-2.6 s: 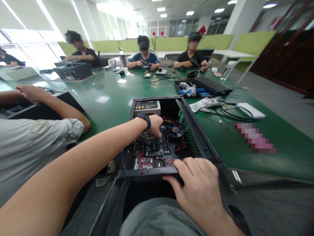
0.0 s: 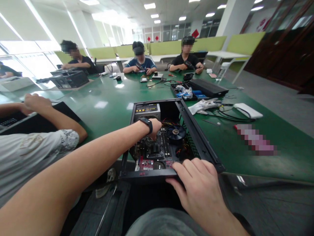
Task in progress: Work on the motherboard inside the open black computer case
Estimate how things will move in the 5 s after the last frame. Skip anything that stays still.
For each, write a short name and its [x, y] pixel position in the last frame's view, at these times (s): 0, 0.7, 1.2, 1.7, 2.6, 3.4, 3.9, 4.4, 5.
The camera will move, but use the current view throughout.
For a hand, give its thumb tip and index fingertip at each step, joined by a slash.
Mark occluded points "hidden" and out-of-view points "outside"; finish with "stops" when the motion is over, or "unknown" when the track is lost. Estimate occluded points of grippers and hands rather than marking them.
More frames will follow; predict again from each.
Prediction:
open black computer case: [168, 140] [168, 143] [168, 144] [168, 142] [167, 142] [167, 142] [166, 140] [159, 112] [155, 96]
small processor chip: hidden hidden hidden hidden hidden hidden hidden [147, 98] [145, 109]
left hand: [153, 139]/[155, 135] [151, 143]/[155, 137] [151, 145]/[154, 136] [152, 144]/[154, 135] [150, 145]/[155, 136] [152, 144]/[154, 136] [161, 135]/[158, 129] [149, 104]/[146, 101] [146, 114]/[144, 112]
right hand: [172, 176]/[173, 169] [171, 179]/[173, 171] [171, 179]/[173, 171] [171, 178]/[173, 169] [171, 178]/[173, 170] [172, 178]/[173, 170] [169, 172]/[174, 166] [159, 121]/[166, 116] [158, 101]/[161, 96]

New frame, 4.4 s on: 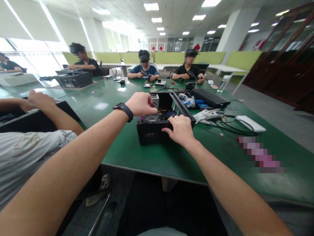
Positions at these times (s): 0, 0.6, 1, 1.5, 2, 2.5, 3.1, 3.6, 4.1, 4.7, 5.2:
open black computer case: [163, 119] [159, 103] [161, 112] [167, 141] [170, 146] [171, 147] [171, 147] [171, 147] [170, 145] stops
small processor chip: [153, 104] [150, 115] [149, 105] hidden hidden hidden hidden hidden hidden hidden hidden
left hand: [154, 110]/[151, 107] [151, 121]/[149, 118] [151, 111]/[148, 107] [160, 136]/[157, 130] [153, 145]/[153, 138] [151, 148]/[153, 140] stops
right hand: [163, 128]/[170, 123] [162, 108]/[165, 103] [160, 120]/[165, 116] [169, 173]/[173, 166] [171, 185]/[175, 177] [172, 184]/[175, 177] [172, 185]/[176, 177] [172, 185]/[176, 177] [172, 184]/[176, 176] [172, 185]/[175, 175] [172, 186]/[176, 178]

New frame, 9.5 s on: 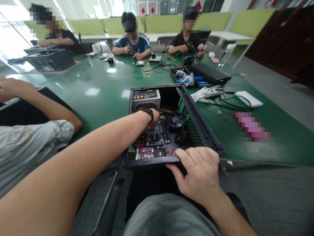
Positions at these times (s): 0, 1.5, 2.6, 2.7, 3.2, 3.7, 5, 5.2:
open black computer case: [168, 126] [157, 83] [163, 98] [165, 106] [172, 125] stops
small processor chip: hidden [143, 80] [152, 90] [156, 97] hidden hidden hidden hidden
left hand: [152, 131]/[154, 123] [146, 84]/[144, 82] [154, 94]/[152, 93] [156, 100]/[155, 99] [157, 126]/[156, 121] [154, 128]/[154, 123] stops
right hand: [171, 163]/[176, 154] [159, 87]/[163, 81] [163, 114]/[167, 110] [166, 125]/[170, 120] [176, 160]/[178, 155] stops

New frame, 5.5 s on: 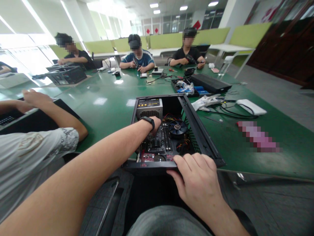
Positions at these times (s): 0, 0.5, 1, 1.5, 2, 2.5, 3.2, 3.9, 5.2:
open black computer case: [169, 134] [169, 133] [170, 133] [169, 133] [169, 133] [169, 133] [169, 133] [169, 134] [161, 104]
left hand: [153, 137]/[155, 131] [154, 136]/[155, 130] [153, 137]/[155, 130] [152, 137]/[155, 130] [153, 136]/[154, 130] [153, 136]/[155, 129] [154, 133]/[155, 128] [153, 137]/[156, 129] [149, 98]/[146, 96]
right hand: [173, 168]/[174, 161] [172, 168]/[174, 161] [173, 168]/[174, 161] [173, 168]/[174, 161] [172, 168]/[174, 161] [172, 168]/[174, 161] [172, 168]/[174, 161] [173, 169]/[174, 161] [162, 113]/[168, 107]

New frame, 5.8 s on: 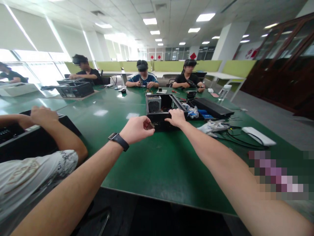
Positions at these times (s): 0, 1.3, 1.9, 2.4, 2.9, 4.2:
open black computer case: [164, 112] [186, 179] [186, 177] stops
left hand: [153, 130]/[151, 128] [160, 169]/[160, 160] stops
right hand: [168, 118]/[170, 113] [194, 235]/[195, 225] outside/[195, 224] [194, 235]/[195, 222] outside/[194, 221] [194, 235]/[194, 218]

